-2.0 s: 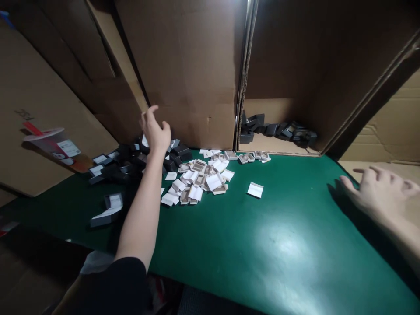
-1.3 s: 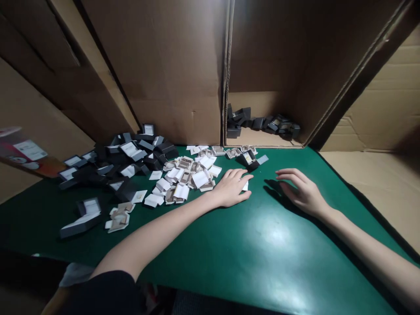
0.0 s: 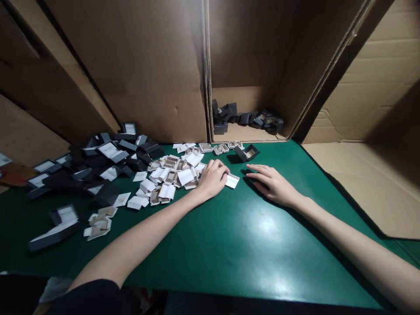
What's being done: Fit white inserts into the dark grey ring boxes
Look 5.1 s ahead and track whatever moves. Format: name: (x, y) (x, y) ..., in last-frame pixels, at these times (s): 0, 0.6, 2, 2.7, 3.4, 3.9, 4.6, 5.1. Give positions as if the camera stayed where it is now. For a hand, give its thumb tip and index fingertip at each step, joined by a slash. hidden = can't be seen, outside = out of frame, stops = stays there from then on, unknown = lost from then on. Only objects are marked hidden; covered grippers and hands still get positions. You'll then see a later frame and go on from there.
dark grey ring box: (246, 153) (246, 153) (244, 172) (244, 170) (243, 173) (245, 174) (241, 173) (235, 173)
flat white insert: (232, 181) (243, 176) (243, 170) (238, 173) (238, 175) (241, 178) (237, 177) (236, 175)
left hand: (225, 173)/(229, 174) (238, 176)/(238, 177) (235, 175)/(238, 161) (236, 173)/(238, 164) (233, 172)/(236, 163) (235, 172)/(237, 165) (233, 171)/(236, 163) (234, 173)/(232, 165)
right hand: (256, 184)/(245, 176) (254, 183)/(249, 180) (250, 171)/(250, 175) (245, 179)/(243, 179) (245, 174)/(245, 174) (250, 171)/(251, 172) (246, 178)/(238, 180) (247, 181)/(235, 181)

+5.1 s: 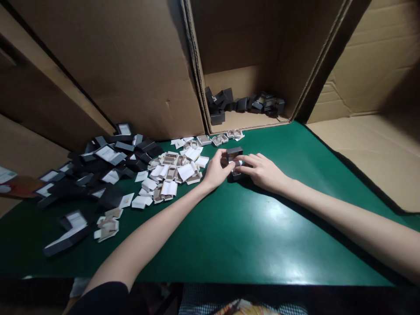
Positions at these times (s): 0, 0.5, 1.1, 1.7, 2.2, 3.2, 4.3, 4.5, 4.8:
flat white insert: (238, 164) (236, 165) (234, 165) (232, 175) hidden hidden hidden hidden hidden
white insert with folding flaps: hidden hidden hidden (184, 151) (237, 164) (241, 163) (239, 161) (241, 159) (243, 160)
left hand: (235, 163)/(232, 155) (229, 170)/(234, 158) (189, 159)/(182, 159) (182, 155)/(183, 146) (236, 168)/(241, 157) (232, 157)/(235, 152) (240, 168)/(240, 165) (241, 165)/(238, 163) (241, 165)/(242, 164)
right hand: (248, 170)/(236, 171) (245, 173)/(233, 173) (247, 172)/(233, 170) (244, 179)/(233, 181) (245, 176)/(246, 162) (246, 170)/(244, 157) (245, 173)/(246, 169) stops

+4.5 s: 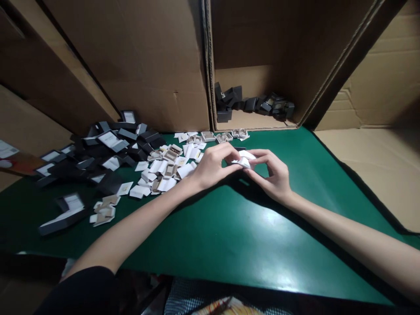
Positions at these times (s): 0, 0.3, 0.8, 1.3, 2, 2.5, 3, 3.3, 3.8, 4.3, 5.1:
dark grey ring box: (240, 156) (240, 156) (240, 156) (240, 156) (240, 156) (240, 156) (239, 163) (238, 162) (241, 162) (241, 162) (242, 166)
white insert with folding flaps: (244, 159) (246, 160) (246, 160) (245, 162) (246, 163) (247, 163) (245, 162) (244, 167) (242, 168) (239, 169) (237, 168)
left hand: (244, 165)/(241, 162) (244, 165)/(245, 164) (247, 167)/(239, 159) (245, 167)/(240, 158) (242, 157)/(241, 160) (241, 159)/(238, 157) (239, 172)/(243, 150) (239, 176)/(243, 151) (238, 176)/(247, 154) (236, 176)/(249, 154) (240, 172)/(238, 169)
right hand: (248, 172)/(250, 166) (248, 172)/(251, 168) (248, 173)/(251, 165) (249, 170)/(250, 163) (247, 173)/(249, 161) (248, 173)/(248, 161) (249, 167)/(249, 157) (247, 173)/(244, 165) (243, 175)/(238, 165) (250, 172)/(237, 172) (247, 172)/(243, 171)

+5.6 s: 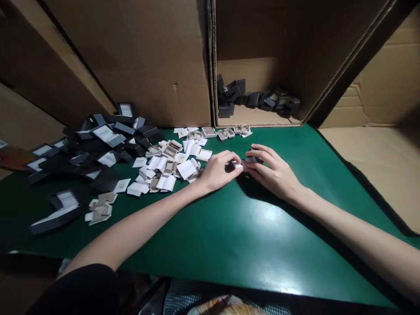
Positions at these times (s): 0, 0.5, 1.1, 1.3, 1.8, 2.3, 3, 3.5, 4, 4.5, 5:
left hand: (240, 167)/(241, 165) (241, 172)/(241, 168) (240, 172)/(240, 169) (240, 171)/(240, 169) (240, 171)/(241, 169) (241, 171)/(241, 169) (241, 171)/(241, 170) (243, 172)/(242, 172) (242, 171)/(243, 172) (241, 171)/(241, 174) (241, 173)/(239, 175)

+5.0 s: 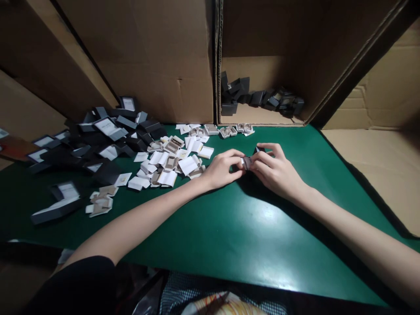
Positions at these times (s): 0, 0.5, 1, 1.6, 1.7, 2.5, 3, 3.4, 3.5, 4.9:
dark grey ring box: (247, 164) (247, 161) (247, 161) (245, 156) (245, 156) (247, 156) (249, 156) (245, 154) (244, 154) hidden
left hand: (243, 171)/(240, 173) (241, 170)/(246, 162) (243, 171)/(248, 165) (245, 173)/(247, 164) (245, 173)/(247, 165) (244, 165)/(241, 164) (245, 168)/(243, 169) (245, 167)/(243, 164) (245, 168)/(244, 162) unknown
right hand: (253, 167)/(252, 172) (254, 165)/(251, 168) (255, 167)/(250, 170) (258, 164)/(254, 162) (257, 165)/(252, 163) (252, 171)/(246, 167) (250, 166)/(249, 166) (258, 166)/(249, 160) (258, 166)/(249, 160) (206, 148)/(195, 150)

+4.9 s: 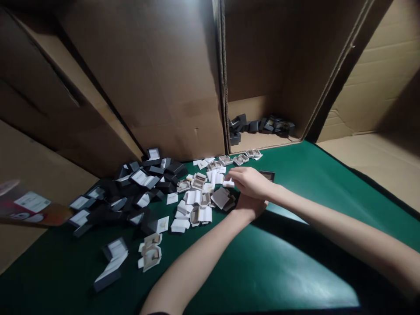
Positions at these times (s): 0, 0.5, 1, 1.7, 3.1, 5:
dark grey ring box: hidden (261, 177) (267, 182) (277, 190) (286, 198) (159, 152)
white insert with folding flaps: hidden hidden hidden (282, 191) (290, 198) hidden
flat white insert: hidden hidden (231, 173) (284, 174) (281, 182) hidden
right hand: (236, 178)/(227, 181) (221, 173)/(217, 172) (229, 176)/(226, 172) (289, 172)/(287, 170) (279, 184)/(273, 178) (281, 179)/(275, 180)

